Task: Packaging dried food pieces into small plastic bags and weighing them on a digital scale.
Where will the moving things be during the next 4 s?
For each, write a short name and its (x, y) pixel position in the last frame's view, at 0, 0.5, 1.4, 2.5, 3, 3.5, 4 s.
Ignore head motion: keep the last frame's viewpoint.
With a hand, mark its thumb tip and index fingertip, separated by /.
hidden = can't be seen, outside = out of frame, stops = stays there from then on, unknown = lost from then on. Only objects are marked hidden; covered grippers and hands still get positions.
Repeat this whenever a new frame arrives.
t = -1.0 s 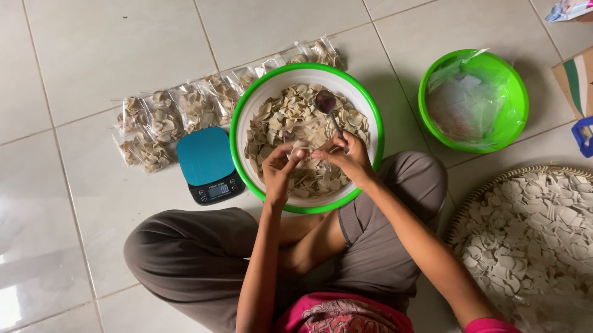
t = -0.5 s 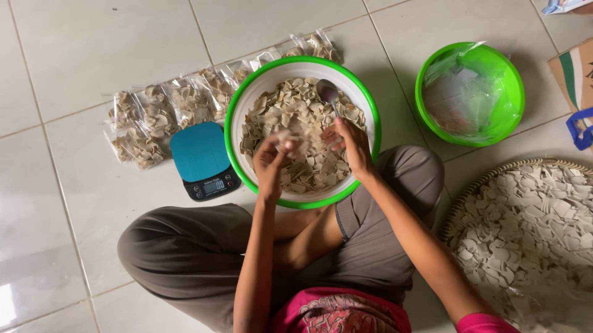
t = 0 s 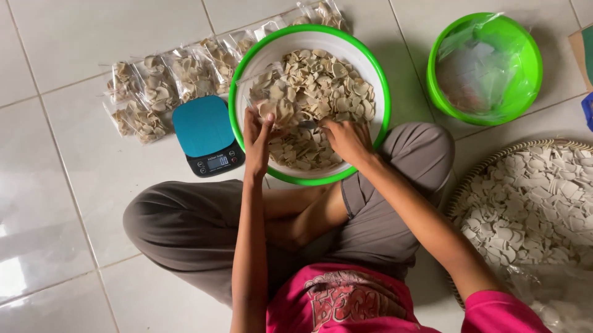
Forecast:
small clear plastic bag of dried pieces: (271, 96) (274, 109) (264, 107) (273, 104) (282, 111) (278, 115) (272, 112)
metal spoon: (315, 124) (312, 141) (311, 144) (314, 66) (313, 123) (309, 145) (323, 136)
left hand: (271, 113)/(264, 102) (293, 130)/(276, 109) (274, 119)/(260, 109) (284, 125)/(270, 112) (286, 127)/(277, 111) (295, 125)/(277, 113) (288, 131)/(270, 103)
right hand: (327, 127)/(322, 125) (317, 147)/(319, 147) (312, 146)/(309, 147) (330, 70)/(324, 65) (328, 129)/(325, 129) (311, 155)/(310, 152) (325, 135)/(324, 135)

